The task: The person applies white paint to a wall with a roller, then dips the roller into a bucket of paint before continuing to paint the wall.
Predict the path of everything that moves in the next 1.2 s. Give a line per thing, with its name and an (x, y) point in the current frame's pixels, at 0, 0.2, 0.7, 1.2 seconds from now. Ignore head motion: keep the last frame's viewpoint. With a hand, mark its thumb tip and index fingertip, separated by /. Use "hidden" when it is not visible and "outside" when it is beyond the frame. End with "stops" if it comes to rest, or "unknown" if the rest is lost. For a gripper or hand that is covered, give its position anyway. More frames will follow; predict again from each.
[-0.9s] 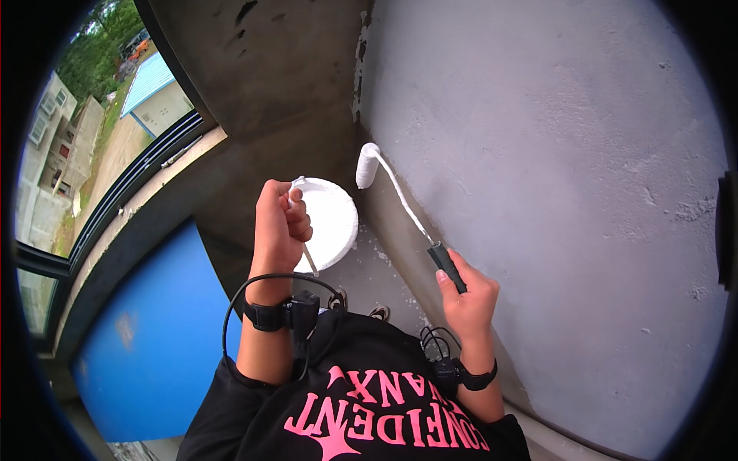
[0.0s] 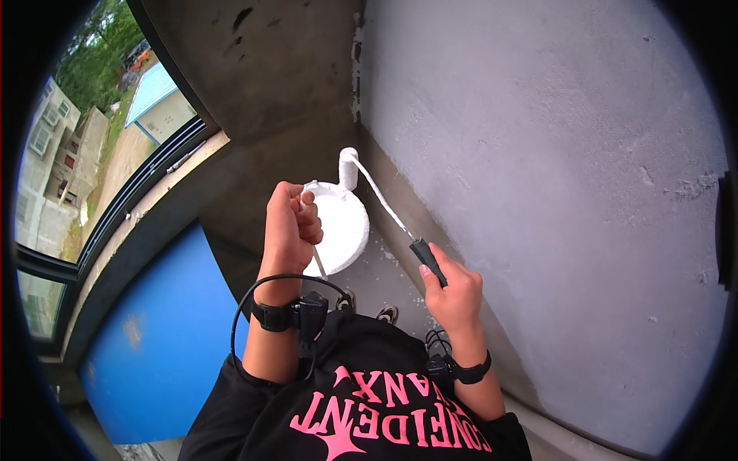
small paint roller with black handle: (384, 204) (396, 204) (424, 194) (381, 149)
white paint bucket: (333, 226) (335, 227) (333, 225) (303, 202)
right hand: (427, 269)/(433, 247) (431, 267)/(438, 246) (441, 251)/(444, 246) (397, 190)/(405, 190)

